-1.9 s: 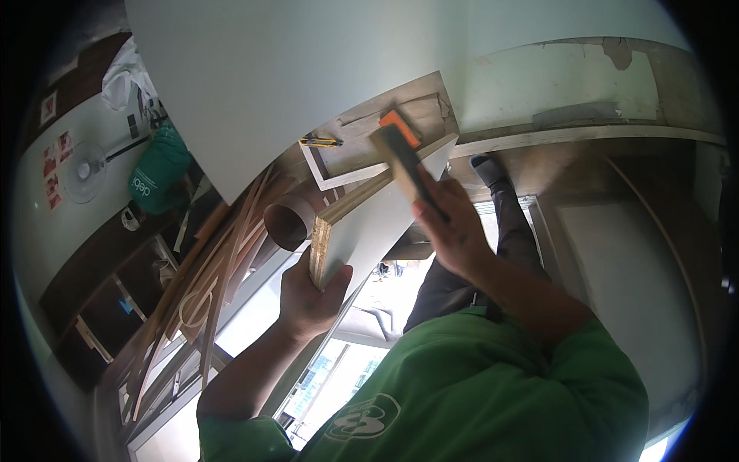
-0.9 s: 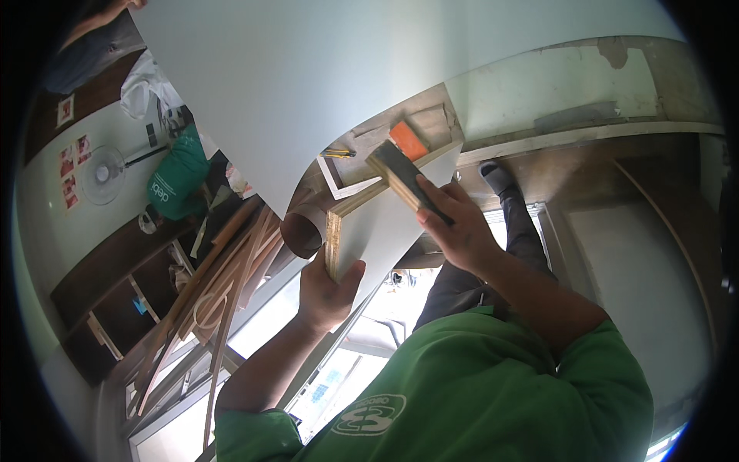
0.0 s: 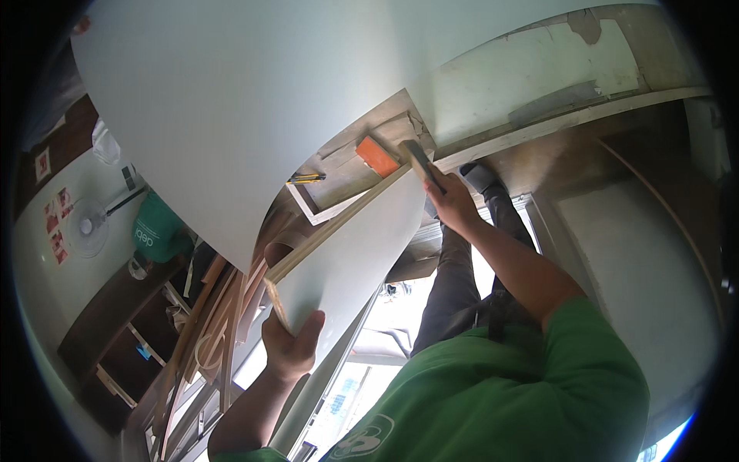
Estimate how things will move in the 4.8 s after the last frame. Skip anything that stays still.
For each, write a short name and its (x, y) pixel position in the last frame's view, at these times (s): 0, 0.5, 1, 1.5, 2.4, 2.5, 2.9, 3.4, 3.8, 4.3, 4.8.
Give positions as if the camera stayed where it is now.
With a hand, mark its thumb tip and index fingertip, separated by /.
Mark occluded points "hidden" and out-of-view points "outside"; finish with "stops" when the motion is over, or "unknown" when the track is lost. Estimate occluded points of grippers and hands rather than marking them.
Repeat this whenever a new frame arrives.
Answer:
white laminated plywood panel: (350, 256) (346, 261) (355, 241) (363, 263) (366, 284) (370, 285) (378, 274) (375, 277) (370, 279) (363, 270) (358, 275)
long black-faced wooden sanding block: (423, 169) (343, 223) (477, 164) (543, 188) (547, 140) (547, 138) hidden hidden hidden (517, 137) (204, 254)
left hand: (314, 314)/(308, 293) (313, 307)/(307, 284) (318, 302)/(310, 284) (335, 291)/(319, 266) (340, 299)/(317, 280) (345, 299)/(319, 277) (382, 296)/(355, 266) (380, 302)/(358, 275) (377, 303)/(356, 280) (376, 302)/(360, 274) (363, 300)/(362, 279)
right hand: (427, 184)/(431, 164) (366, 262)/(357, 217) (479, 171)/(481, 165) (540, 205)/(556, 183) (556, 166)/(570, 155) (554, 161)/(570, 152) (560, 166)/(577, 155) (581, 168)/(595, 160) (572, 165)/(574, 154) (529, 171)/(535, 164) (250, 294)/(248, 251)

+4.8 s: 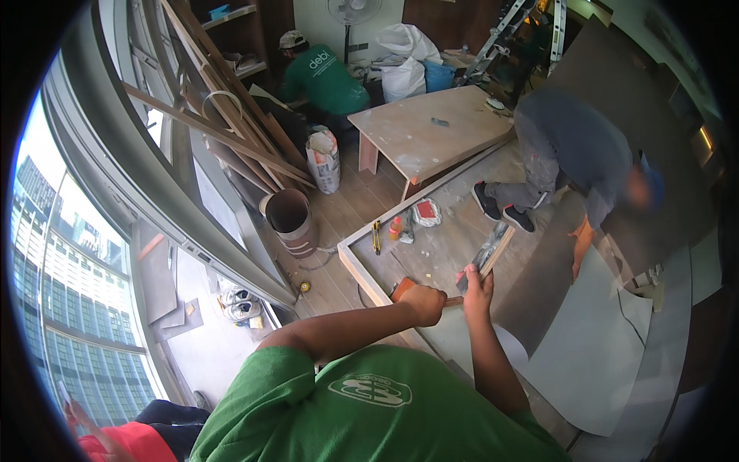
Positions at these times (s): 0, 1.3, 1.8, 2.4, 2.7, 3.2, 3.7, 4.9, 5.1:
white laminated plywood panel: (450, 305) (409, 301) stops
long black-faced wooden sanding block: (487, 254) (450, 236) (450, 237) (442, 236) (449, 232) (451, 231) (464, 225) stops
left hand: (433, 310)/(434, 307) (258, 385)/(267, 400) (251, 389)/(257, 400) (253, 389)/(259, 390) (272, 399)/(280, 396) (296, 400)/(303, 412) (305, 397)/(312, 402) (303, 392)/(297, 395) (301, 392)/(295, 395)
right hand: (469, 267)/(471, 263) (439, 258)/(464, 244) (440, 259)/(465, 243) (433, 258)/(458, 243) (438, 254)/(464, 240) (439, 251)/(463, 238) (455, 244)/(471, 237) stops

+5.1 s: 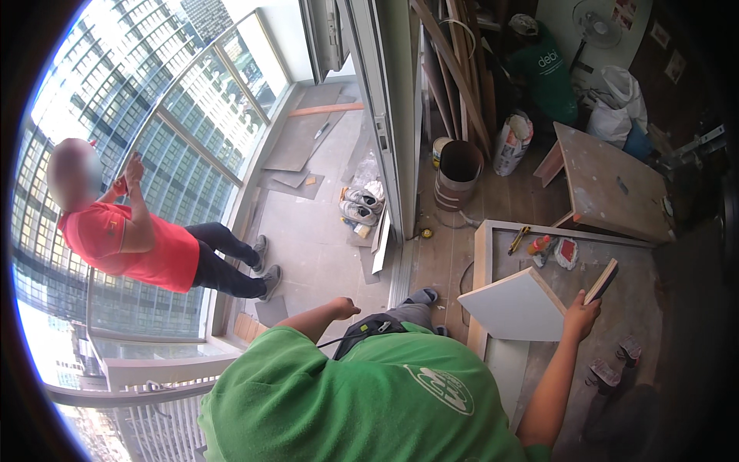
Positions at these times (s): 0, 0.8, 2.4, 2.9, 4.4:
white laminated plywood panel: (516, 308) (521, 311) (522, 311) (519, 310) (533, 327)
long black-faced wooden sanding block: (600, 283) (599, 289) (596, 288) (590, 282) (487, 393)
left hand: (360, 312)/(351, 310) (355, 305)/(348, 305) (341, 311)/(343, 302) (475, 299)/(490, 293) (523, 315)/(529, 302)
right hand: (584, 292)/(596, 298) (579, 297)/(594, 305) (576, 298)/(595, 306) (568, 293)/(591, 301) (490, 390)/(479, 387)

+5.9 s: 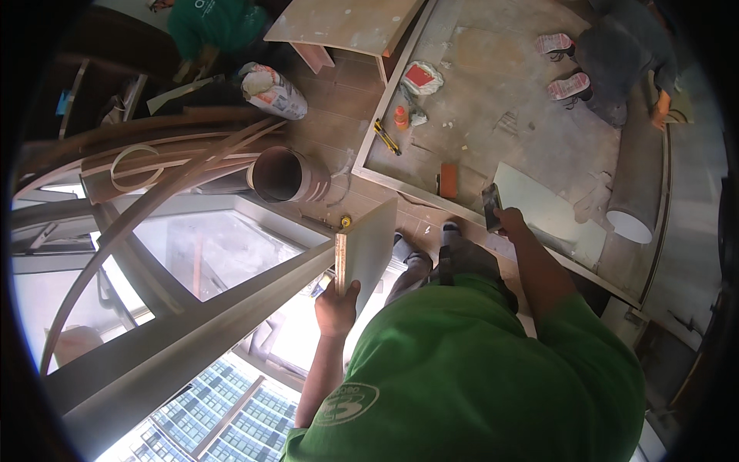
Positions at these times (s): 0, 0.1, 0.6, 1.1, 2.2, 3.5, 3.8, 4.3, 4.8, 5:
white laminated plywood panel: (366, 248) (359, 249) (354, 244) (376, 208) (533, 200) (605, 304) (605, 298) (600, 305) (594, 306) (593, 307)
long black-faced wooden sanding block: (492, 207) (480, 197) (441, 173) (429, 171) stops
left hand: (357, 283)/(347, 284) (351, 284)/(343, 287) (349, 289)/(341, 300) (346, 308)/(315, 283) (534, 249)/(518, 120) (634, 301)/(638, 297) (636, 294)/(638, 293) (640, 303)/(636, 298) (620, 302)/(629, 289) (623, 300)/(627, 294)
right hand: (493, 210)/(497, 216) (483, 199)/(487, 206) (452, 192)/(462, 194) (436, 117)/(421, 120) (544, 196)/(576, 190) (621, 322)/(638, 308) (622, 313)/(639, 302) (617, 317)/(636, 308) stops

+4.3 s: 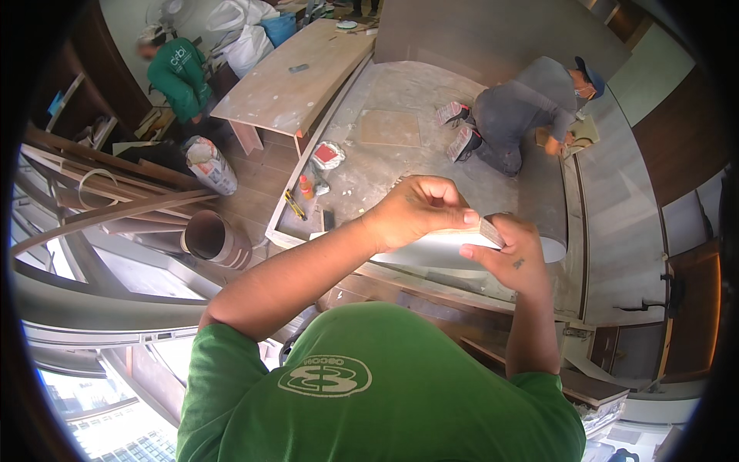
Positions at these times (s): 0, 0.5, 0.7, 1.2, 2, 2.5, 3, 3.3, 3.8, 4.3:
white laminated plywood panel: (439, 247) (433, 249) (432, 250) (380, 250) (430, 236) (462, 229) (443, 222) (427, 223) (412, 242) (408, 252)
left hand: (467, 218)/(466, 220) (447, 228)/(460, 221) (451, 226)/(458, 224) (482, 237)/(480, 214) (377, 246)/(356, 197) (310, 230)/(310, 230) (305, 189)/(315, 181) (321, 199)/(323, 187) (354, 203)/(353, 198) (387, 213)/(379, 201)
right hand: (463, 251)/(489, 242) (465, 253)/(486, 241) (463, 254)/(485, 243) (457, 253)/(475, 241) (516, 247)/(531, 232) (596, 256)/(607, 233) (612, 221)/(606, 206) (576, 219)/(568, 208) (535, 227)/(519, 223) (514, 243)/(501, 239)

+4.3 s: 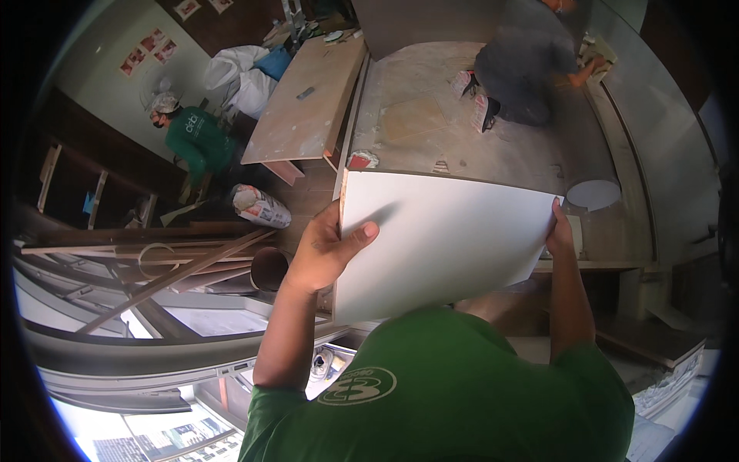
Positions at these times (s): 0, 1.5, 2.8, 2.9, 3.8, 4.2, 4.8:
white laminated plywood panel: (439, 243) (397, 269) (330, 269) (329, 270) (311, 244) (311, 226) (313, 244)
left hand: (376, 221)/(374, 208) (370, 281)/(375, 257) (307, 259)/(302, 240) (306, 258)/(302, 242) (300, 233)/(297, 227) (292, 224)/(284, 224) (274, 243)/(262, 229)
right hand: (557, 199)/(543, 198) (501, 318)/(507, 315) (491, 301)/(495, 306) (491, 301)/(495, 306) (449, 286)/(455, 286) (402, 249)/(410, 243) (410, 239)/(421, 222)

